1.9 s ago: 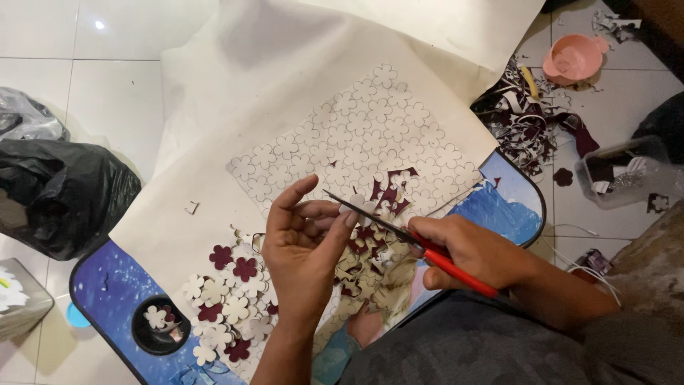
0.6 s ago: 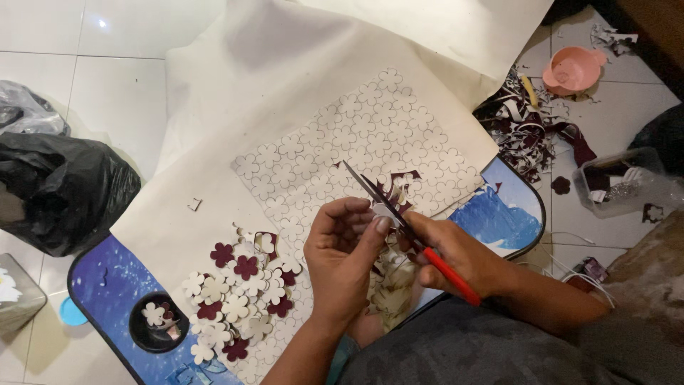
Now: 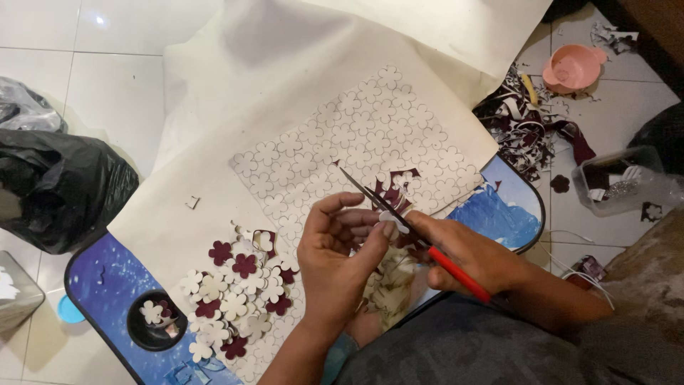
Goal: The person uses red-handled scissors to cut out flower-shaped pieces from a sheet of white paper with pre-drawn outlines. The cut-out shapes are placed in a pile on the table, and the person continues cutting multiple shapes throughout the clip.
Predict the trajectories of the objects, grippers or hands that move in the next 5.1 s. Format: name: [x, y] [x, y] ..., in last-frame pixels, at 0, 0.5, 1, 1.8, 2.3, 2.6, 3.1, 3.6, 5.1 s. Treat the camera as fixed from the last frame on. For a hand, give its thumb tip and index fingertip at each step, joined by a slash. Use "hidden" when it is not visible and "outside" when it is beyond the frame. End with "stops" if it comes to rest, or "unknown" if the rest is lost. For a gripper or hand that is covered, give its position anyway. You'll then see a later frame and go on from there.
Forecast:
red-handled scissors: [421, 241] [399, 307] [390, 342] [343, 252] [356, 269] [358, 247] [358, 254] [389, 223] outside
small white flower cutout: [393, 222] [372, 294] [357, 332] hidden hidden hidden hidden hidden hidden
white sheet with flower outlines: [356, 152] [356, 152] [356, 152] [356, 152] [356, 152] [356, 152] [356, 152] [288, 250] hidden
pile of maroon and white paper scraps: [392, 203] [392, 203] [392, 203] [392, 203] [392, 203] [392, 203] [392, 203] [392, 203] [355, 297]
left hand: [384, 229]/[362, 199] [364, 296]/[344, 264] [350, 333]/[327, 289] [123, 313]/[69, 298] [148, 327]/[105, 300] [171, 362]/[144, 326] [194, 383]/[150, 363] [254, 331]/[231, 320] unknown
right hand: [432, 273]/[390, 228] [405, 342]/[390, 300] [397, 374]/[397, 340] [324, 294]/[358, 268] [343, 289]/[371, 257] [346, 282]/[379, 253] [357, 277]/[378, 256] [380, 253]/[404, 226] outside

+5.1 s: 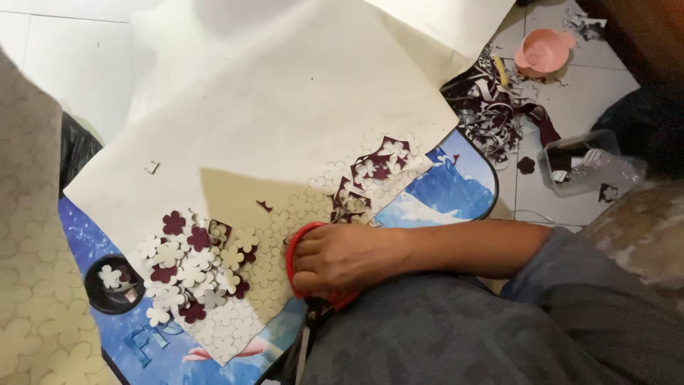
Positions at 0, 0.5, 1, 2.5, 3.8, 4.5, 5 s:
red-handled scissors: [314, 305] [379, 184] [564, 68] [426, 218] [432, 225] [417, 224] [414, 226]
white sheet with flower outlines: hidden hidden [175, 126] [339, 131] [345, 134] [354, 143] [352, 142]
right hand: [317, 289]/[308, 278] [385, 189]/[386, 170] [534, 98]/[574, 70] [431, 233]/[442, 249] [437, 249]/[458, 251] [424, 242]/[422, 253] [417, 244]/[432, 254]

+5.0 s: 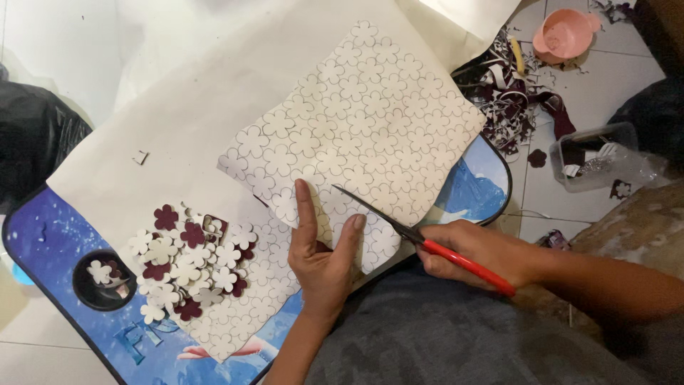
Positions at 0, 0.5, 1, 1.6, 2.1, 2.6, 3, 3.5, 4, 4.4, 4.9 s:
red-handled scissors: [419, 240] [420, 234] [418, 232] [422, 243] [411, 246] [406, 244] [403, 241] [399, 242] [404, 242] [402, 252] [395, 257]
white sheet with flower outlines: [355, 141] [364, 128] [361, 133] [357, 137] [361, 151] [361, 156] [362, 153] [360, 151] [362, 156] [363, 167] [369, 175]
left hand: [356, 220]/[301, 181] [366, 208]/[310, 175] [355, 214]/[303, 179] [328, 212]/[283, 175] [345, 226]/[293, 183] [343, 227]/[294, 191] [344, 227]/[301, 191] [328, 227]/[293, 194] [315, 229]/[286, 196] [320, 230]/[274, 193] [329, 238]/[278, 202]
right hand: [421, 261]/[436, 268] [425, 240]/[418, 268] [425, 252]/[432, 267] [426, 273]/[442, 271] [420, 275]/[413, 270] [415, 271]/[408, 263] [411, 266]/[413, 274] [402, 272]/[407, 265] [408, 276]/[396, 215] [410, 284]/[407, 276] [402, 291]/[400, 274]

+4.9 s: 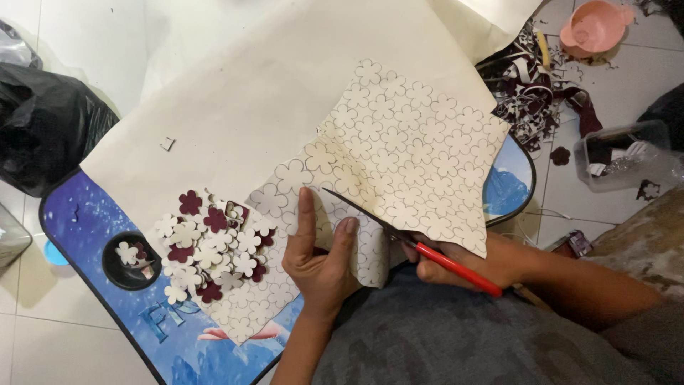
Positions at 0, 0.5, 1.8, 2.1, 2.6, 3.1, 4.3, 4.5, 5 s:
red-handled scissors: [410, 242] [406, 234] [406, 235] [400, 239] [397, 237] [395, 238] [392, 231] [392, 237] [395, 237]
white sheet with flower outlines: [389, 166] [392, 164] [391, 165] [404, 167] [402, 169] [399, 171] [408, 169] stops
left hand: [350, 222]/[306, 189] [352, 220]/[311, 191] [329, 221]/[306, 192] [344, 233]/[301, 195] [346, 232]/[298, 195] [326, 224]/[289, 194] [340, 232]/[302, 199] [330, 237]/[295, 198] [323, 240]/[290, 197]
right hand: [416, 271]/[414, 258] [413, 261]/[401, 256] [417, 271]/[418, 256] [412, 272]/[406, 253] [408, 271]/[385, 236] [407, 277]/[385, 231] [403, 259]/[389, 256] [403, 265]/[392, 258] [407, 269]/[401, 248]

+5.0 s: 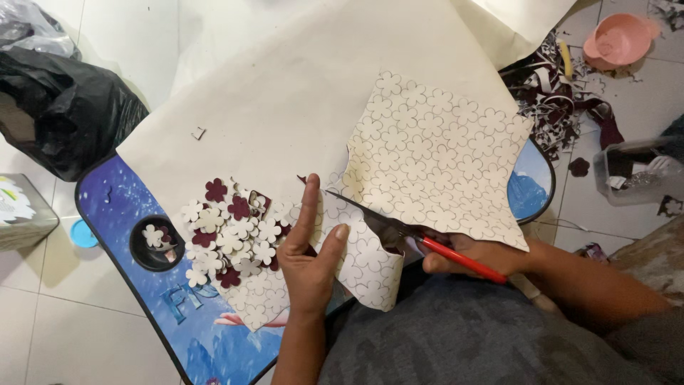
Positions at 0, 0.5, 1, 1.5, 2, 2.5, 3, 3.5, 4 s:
red-handled scissors: [414, 235] [415, 238] [412, 240] [407, 236] [396, 224] [389, 221] [365, 255] [393, 229] [446, 244]
strip of flower-outlined paper: hidden hidden hidden hidden [370, 243] [365, 243] [320, 266] [323, 211] [333, 225]
left hand: [344, 232]/[314, 187] [362, 238]/[335, 200] [365, 244]/[338, 206] [364, 240]/[340, 206] [369, 240]/[354, 210] [365, 240]/[349, 210] [300, 250]/[251, 222] [338, 270]/[238, 231] [331, 272]/[320, 225]
right hand: [427, 266]/[418, 247] [429, 269]/[425, 257] [427, 271]/[421, 264] [418, 266]/[405, 254] [407, 249]/[407, 272] [399, 242]/[397, 270] [377, 289]/[371, 275] [379, 272]/[377, 255] [456, 284]/[437, 254]

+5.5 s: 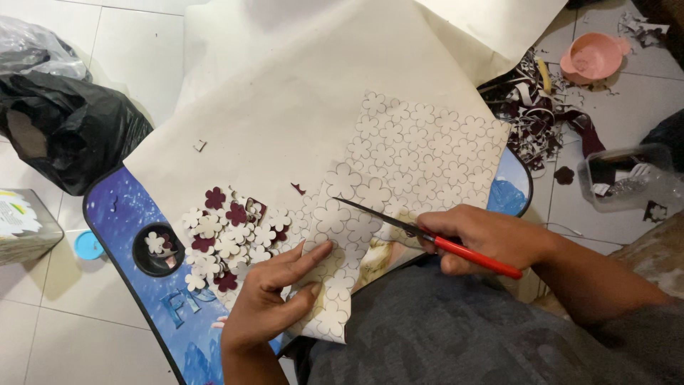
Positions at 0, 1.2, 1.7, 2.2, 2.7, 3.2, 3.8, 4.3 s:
strip of flower-outlined paper: [340, 244] [345, 224] [363, 224] [362, 226] [374, 237] [295, 206] [344, 209] [344, 212]
left hand: [314, 290]/[327, 245] [324, 258]/[327, 229] [349, 254]/[352, 229] [347, 253]/[350, 227] [354, 266]/[361, 236] [311, 230]/[286, 197] [340, 255]/[350, 232] [338, 260]/[348, 237]
right hand: [447, 266]/[443, 256] [442, 277]/[453, 256] [430, 270]/[428, 260] [431, 273]/[436, 261] [426, 275]/[434, 258] [440, 268]/[431, 242] [423, 277]/[413, 249] [433, 281]/[437, 259]

